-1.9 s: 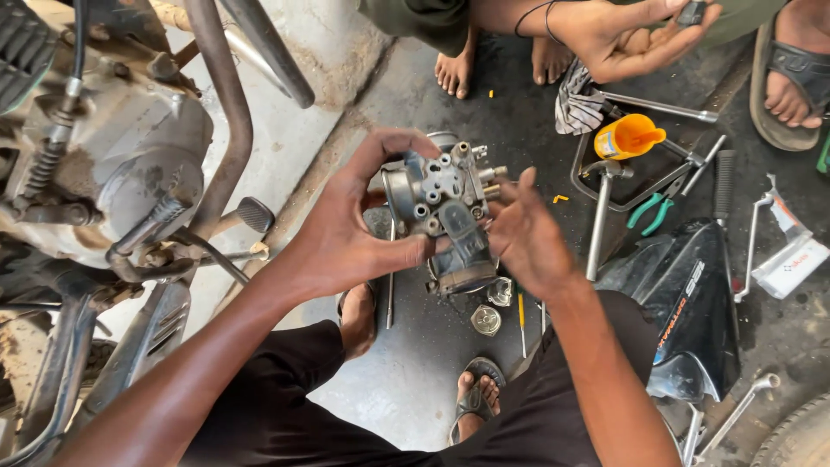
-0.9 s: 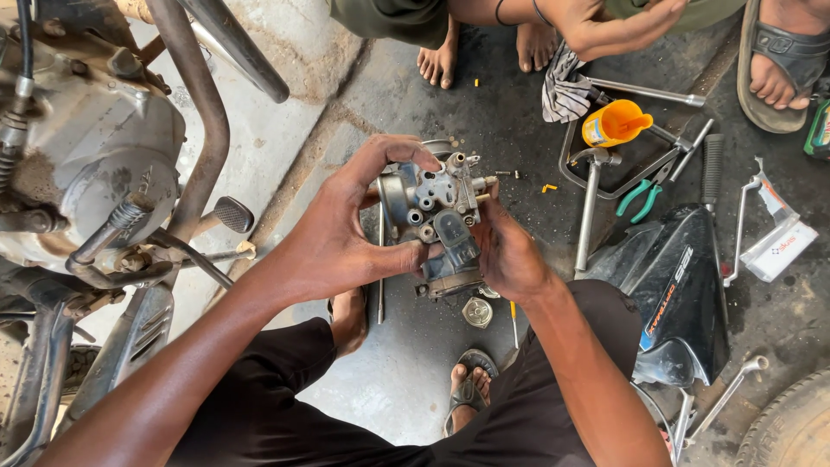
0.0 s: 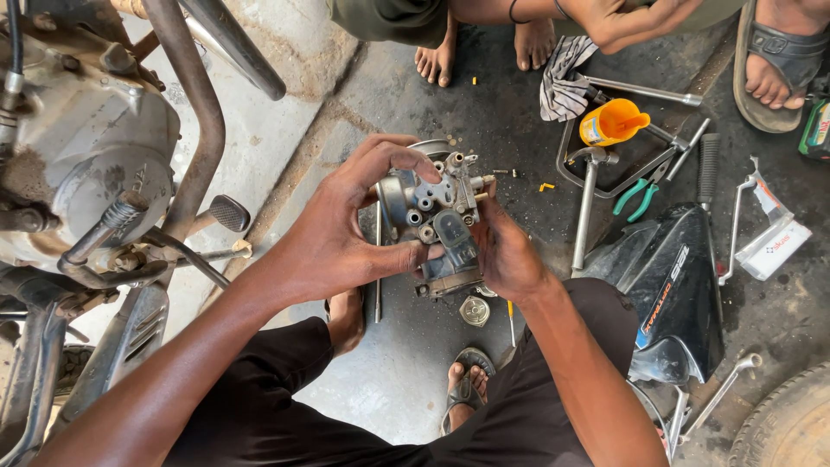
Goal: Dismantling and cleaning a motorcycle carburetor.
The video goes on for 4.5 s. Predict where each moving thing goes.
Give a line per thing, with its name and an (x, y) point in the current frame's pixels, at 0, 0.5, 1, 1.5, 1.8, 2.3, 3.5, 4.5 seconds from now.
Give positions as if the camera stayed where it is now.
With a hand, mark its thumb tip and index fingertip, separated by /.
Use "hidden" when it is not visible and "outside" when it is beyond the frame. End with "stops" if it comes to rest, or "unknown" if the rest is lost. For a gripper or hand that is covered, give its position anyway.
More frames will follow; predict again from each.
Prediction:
grey metal carburetor body: (437, 213) (433, 212) (423, 214) (433, 214) (452, 218) (410, 244) (398, 242) (408, 238)
left hand: (431, 257)/(434, 178) (428, 247)/(438, 170) (441, 240)/(436, 183) (439, 275)/(434, 201) (440, 272)/(427, 208) (431, 304)/(422, 187) (426, 295)/(416, 184) (425, 292)/(426, 177)
right hand: (494, 191)/(442, 191) (484, 195)/(433, 200) (458, 212)/(425, 218) (459, 214)/(427, 214) (480, 221)/(455, 217) (439, 232)/(406, 229) (421, 233)/(390, 237) (432, 228)/(404, 231)

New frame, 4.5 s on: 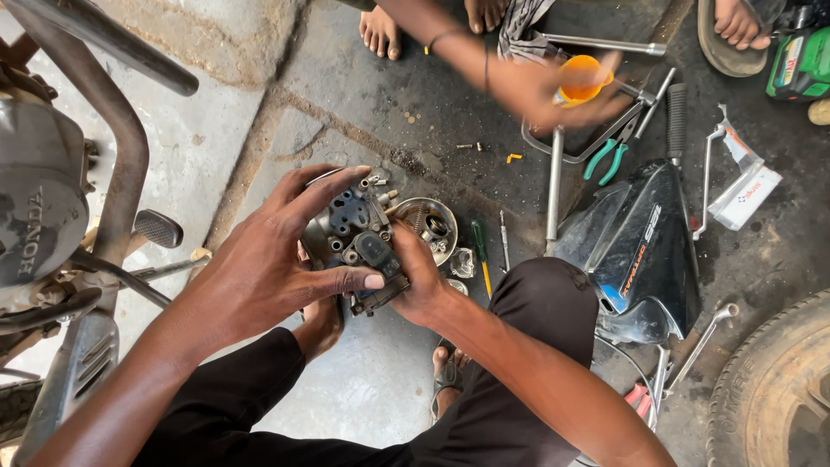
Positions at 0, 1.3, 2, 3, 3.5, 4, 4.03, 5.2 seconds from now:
grey metal carburetor body: (358, 237) (226, 219) (390, 179) (374, 194) (370, 201) (359, 183) stops
left hand: (374, 295)/(365, 172) (184, 292)/(48, 192) (313, 190)/(337, 151) (334, 140)/(374, 136) (334, 145)/(385, 152) (312, 131)/(355, 133) (312, 131)/(355, 133) (313, 138)/(361, 137)
right hand: (387, 222)/(358, 228) (271, 201)/(232, 222) (448, 175)/(414, 175) (445, 258)/(460, 216) (440, 261)/(449, 217) (434, 282)/(433, 242) (430, 286)/(428, 248) (379, 322)/(402, 299)

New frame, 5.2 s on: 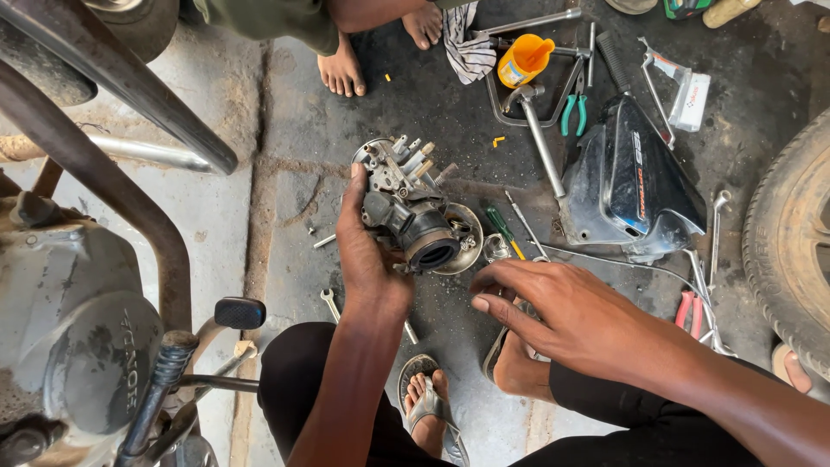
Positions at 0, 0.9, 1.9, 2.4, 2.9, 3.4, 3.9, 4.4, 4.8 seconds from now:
grey metal carburetor body: (405, 202) (407, 203) (453, 229) (449, 238) (453, 238) (471, 241) (460, 241) (445, 246) (418, 233)
left hand: (357, 174)/(391, 163) (360, 175)/(394, 163) (400, 188)/(434, 174) (399, 189)/(438, 172) (405, 196)/(431, 169) (432, 208)/(441, 177) (417, 204)/(436, 175) (386, 208)/(430, 183) (351, 193)/(403, 171)
right hand: (478, 305)/(479, 286) (475, 307)/(474, 284) (539, 241)/(538, 220) (533, 245)/(524, 226) (536, 247)/(524, 233) (542, 237)/(544, 243) (562, 229)/(544, 243) (576, 233)/(586, 195) (594, 220)/(634, 165)

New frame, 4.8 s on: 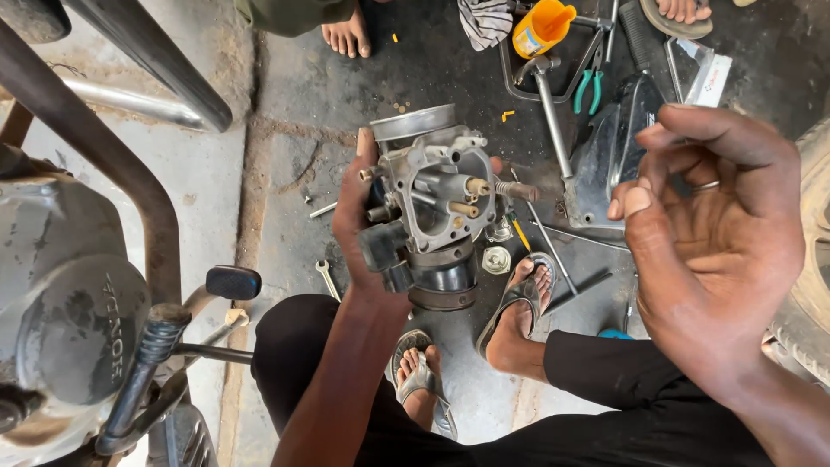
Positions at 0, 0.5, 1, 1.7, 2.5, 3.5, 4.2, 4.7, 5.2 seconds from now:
grey metal carburetor body: (431, 205) (427, 202) (371, 180) (434, 193) (469, 206) (463, 186) (404, 166) (406, 175) (425, 186)
left hand: (358, 157)/(415, 134) (353, 164)/(424, 125) (295, 164)/(392, 121) (360, 158)/(405, 132) (416, 182)/(424, 148) (402, 193)/(410, 128) (332, 155)/(354, 113) (315, 161)/(304, 97) (322, 155)/(340, 108)
right hand: (635, 196)/(691, 136) (667, 173)/(695, 105) (674, 194)/(665, 88) (595, 193)/(578, 166) (553, 204)/(539, 190) (538, 172)/(520, 214) (468, 174)/(447, 162) (478, 163)/(455, 168) (501, 153)/(472, 168)

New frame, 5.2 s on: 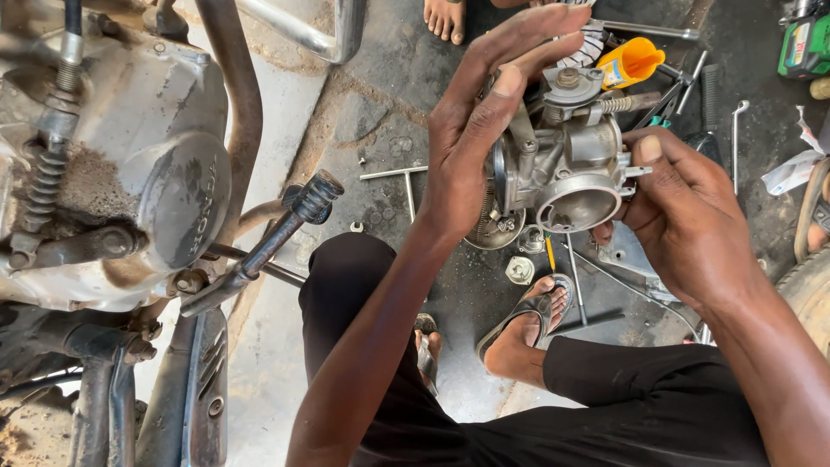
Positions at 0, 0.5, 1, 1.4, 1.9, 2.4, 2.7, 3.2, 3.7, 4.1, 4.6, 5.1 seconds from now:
grey metal carburetor body: (565, 153) (609, 167) (634, 165) (622, 148) (611, 145) (606, 148) (604, 145) (605, 154) (609, 158) (610, 158) (614, 156) (607, 144)
left hand: (505, 86)/(533, 50) (521, 103)/(573, 61) (539, 103)/(573, 58) (576, 117)/(591, 92) (538, 88)/(572, 106) (528, 93)/(567, 94) (526, 99)/(562, 98) (533, 96)/(568, 107) (540, 97)/(571, 101) stops
right hand: (647, 147)/(599, 156) (688, 161)/(641, 148) (689, 156)/(645, 159) (680, 151)/(639, 185) (669, 152)/(652, 202) (669, 154)/(647, 201) (673, 157)/(649, 204) (668, 165)/(630, 206) (674, 167)/(633, 197) (678, 172)/(641, 209) (678, 164)/(636, 200) (677, 158)/(636, 188)

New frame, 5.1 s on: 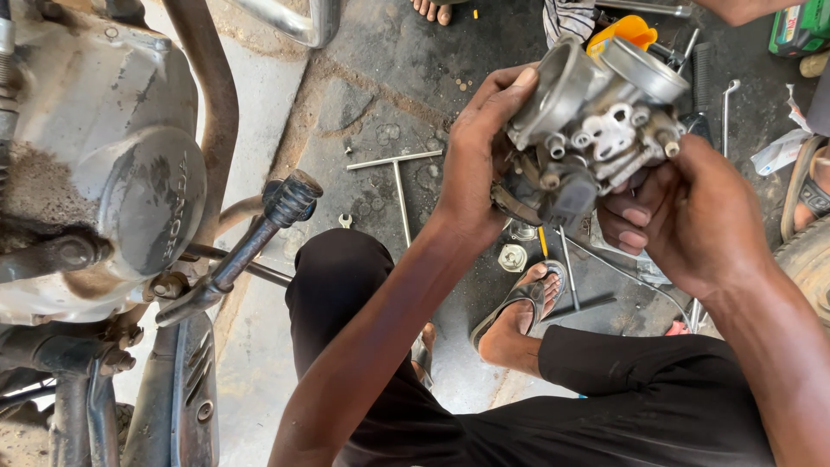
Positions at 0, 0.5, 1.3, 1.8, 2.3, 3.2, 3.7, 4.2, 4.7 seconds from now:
grey metal carburetor body: (591, 127) (588, 101) (585, 75) (625, 130) (601, 150) (578, 139) (623, 127) (597, 96) (574, 104)
left hand: (517, 83)/(551, 81) (522, 93)/(529, 94) (525, 94)/(503, 66) (573, 174)/(569, 77) (592, 159)/(597, 72) (545, 89)/(548, 79) (546, 78)/(579, 64) (515, 73)/(577, 83) (503, 105)/(568, 90)
right hand: (663, 138)/(622, 172) (653, 113)/(624, 110) (618, 155)/(565, 140) (591, 228)/(580, 206) (578, 241)/(556, 234) (593, 199)/(554, 199) (752, 118)/(621, 215) (814, 110)/(704, 202) (721, 135)/(665, 164)

